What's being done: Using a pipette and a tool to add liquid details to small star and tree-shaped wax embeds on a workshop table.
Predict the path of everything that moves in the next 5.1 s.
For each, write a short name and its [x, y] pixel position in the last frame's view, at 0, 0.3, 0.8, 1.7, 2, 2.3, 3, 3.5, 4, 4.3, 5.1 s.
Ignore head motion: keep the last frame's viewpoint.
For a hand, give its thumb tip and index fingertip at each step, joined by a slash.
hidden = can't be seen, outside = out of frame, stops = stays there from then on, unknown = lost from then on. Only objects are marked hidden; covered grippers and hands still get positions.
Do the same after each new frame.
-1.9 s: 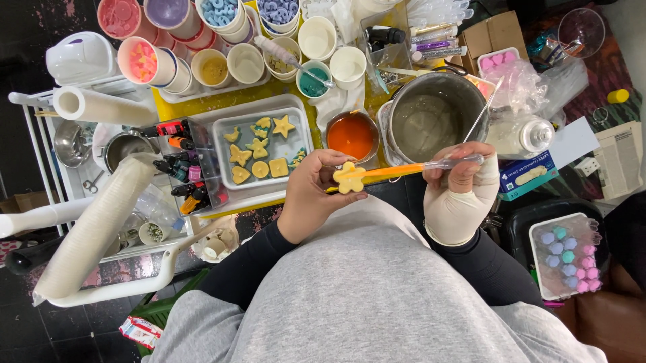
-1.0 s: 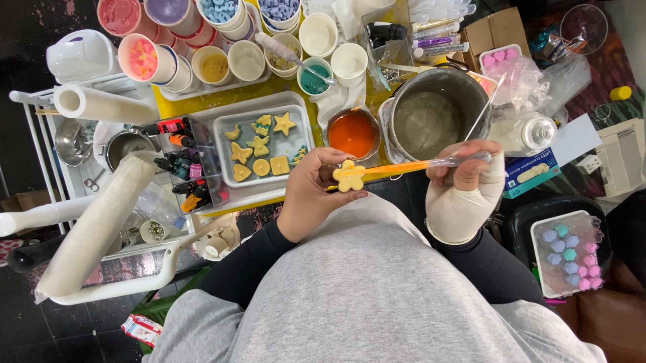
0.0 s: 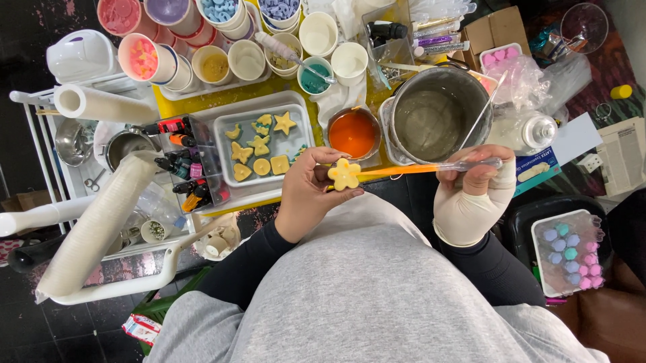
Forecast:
yellow flower-shaped wax embed: [344, 174] [345, 175] [345, 173] [346, 174] [345, 175] [345, 175] [345, 175] [347, 177] [327, 175] [285, 164] [278, 145]
left hand: [357, 191]/[338, 160] [357, 192]/[338, 160] [359, 190]/[340, 157] [358, 191]/[341, 158] [359, 191]/[340, 159] [359, 190]/[340, 159] [358, 191]/[340, 160] [359, 194]/[341, 161] [340, 191]/[329, 157] [302, 176]/[283, 150] [292, 159]/[277, 137]
right hand: [488, 172]/[472, 165] [488, 175]/[472, 165] [483, 186]/[468, 176] [471, 178]/[457, 167] [488, 181]/[470, 170] [494, 184]/[476, 174] [493, 184]/[477, 172] [504, 172]/[486, 161] [501, 149]/[474, 150] [495, 145]/[469, 148] [499, 155]/[473, 150]

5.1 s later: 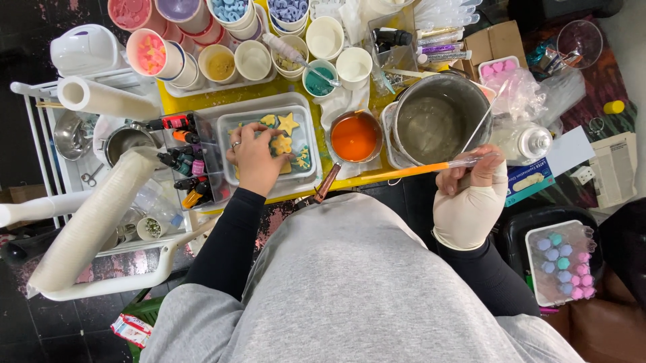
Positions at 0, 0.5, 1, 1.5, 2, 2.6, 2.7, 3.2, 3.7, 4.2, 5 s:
plastic pipette with orange liquid: [432, 167] [434, 167] [438, 160] [449, 157] [449, 150] [439, 161] [438, 164] [435, 171] [431, 175] [433, 176] [380, 180]
yellow star-shaped wax embed: [288, 124] [288, 124] [288, 124] [288, 124] [302, 125] [352, 163] [352, 163] [354, 162] [353, 168] [353, 168] [321, 155]
left hand: [294, 159]/[281, 137] [297, 155]/[284, 135] [294, 155]/[279, 136] [301, 136]/[284, 124] [304, 138]/[291, 123] [351, 181]/[340, 155] [351, 182]/[340, 156] [352, 182]/[341, 157] [351, 187]/[340, 162] [352, 188]/[341, 163] [324, 173]/[310, 152]
right hand: [501, 160]/[475, 154] [508, 159]/[481, 156] [512, 155]/[484, 153] [526, 159]/[498, 154] [526, 152]/[500, 148] [502, 174]/[486, 162] [499, 183]/[485, 168] [484, 201]/[483, 178] [478, 203]/[479, 181] [481, 208]/[480, 183] [368, 192]/[381, 184]

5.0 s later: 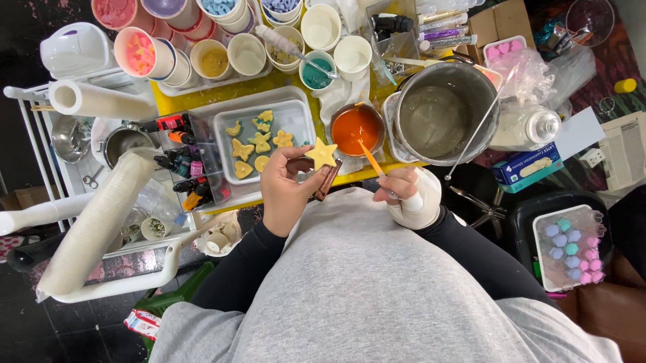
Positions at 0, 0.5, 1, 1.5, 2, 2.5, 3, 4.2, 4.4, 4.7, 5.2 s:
plastic pipette with orange liquid: [384, 176] [379, 165] [382, 163] [378, 167] [377, 165] [378, 168] [378, 169] [388, 175] [397, 180] [403, 185] [423, 185]
left hand: [326, 171]/[310, 150] [323, 172]/[307, 151] [323, 171]/[308, 150] [325, 171]/[310, 149] [323, 169]/[308, 148] [324, 168]/[309, 147] [326, 170]/[311, 148] [335, 162]/[320, 146] stops
right hand: [372, 189]/[385, 182] [371, 172]/[378, 169] [373, 169]/[380, 167] [373, 171]/[376, 169] [375, 170]/[376, 165] [378, 176]/[374, 165] [376, 181]/[377, 169] [385, 184]/[388, 174] [391, 186]/[396, 178] [399, 193]/[405, 183] [434, 200]/[437, 195]

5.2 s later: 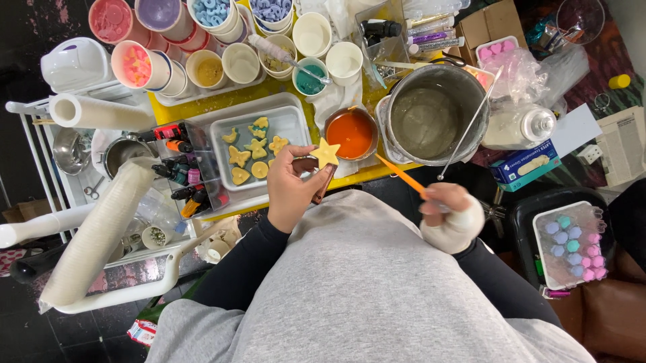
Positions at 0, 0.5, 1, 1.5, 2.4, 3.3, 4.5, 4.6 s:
plastic pipette with orange liquid: [416, 186] [461, 153] [436, 175] [436, 175] [432, 174] [430, 179] [425, 192] [424, 193]
yellow star-shaped wax embed: [326, 153] [350, 177] [351, 178] [352, 175] [351, 173] [343, 172] stops
left hand: [329, 168]/[314, 151] [349, 194]/[338, 171] [351, 193]/[339, 171] [353, 191]/[340, 168] [351, 190]/[340, 168] [345, 190]/[332, 167] stops
right hand: [428, 200]/[430, 195] [542, 160]/[509, 154] [498, 200]/[481, 179] [492, 205]/[482, 176] [487, 204]/[478, 174] [485, 209]/[475, 181] [474, 219]/[463, 192] [469, 220]/[459, 193]

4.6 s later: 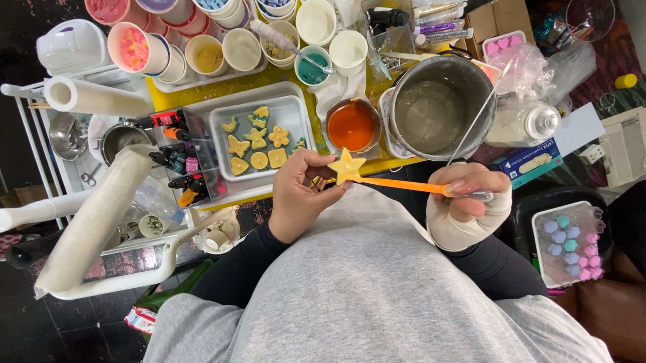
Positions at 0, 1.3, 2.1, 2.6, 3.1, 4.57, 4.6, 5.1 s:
plastic pipette with orange liquid: [426, 188] [443, 189] [420, 184] [421, 180] [429, 183] [433, 192] [433, 192] [448, 180]
right hand: [471, 215]/[461, 188] [508, 222]/[495, 191] [457, 217]/[456, 188] [458, 211]/[457, 183] [471, 218]/[467, 190] [482, 223]/[477, 198] [483, 224]/[477, 198] [506, 220]/[504, 188]

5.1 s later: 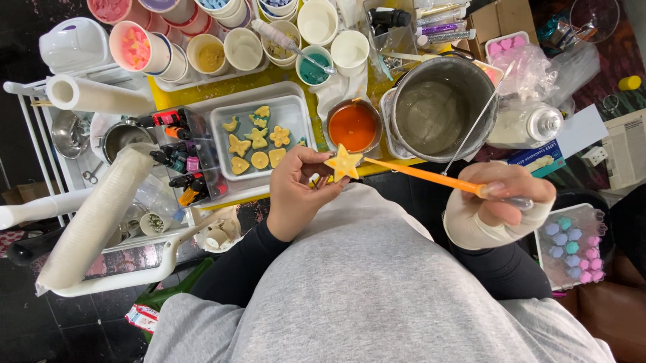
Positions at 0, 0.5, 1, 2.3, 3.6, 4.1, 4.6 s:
plastic pipette with orange liquid: [447, 182] [438, 178] [439, 180] [457, 179] [428, 172] [431, 175] [437, 175]
right hand: [504, 223]/[503, 190] [487, 216]/[487, 185] [487, 218]/[487, 186] [519, 220]/[515, 186] [475, 210]/[471, 177] [476, 209]/[472, 180] [487, 214]/[481, 181]

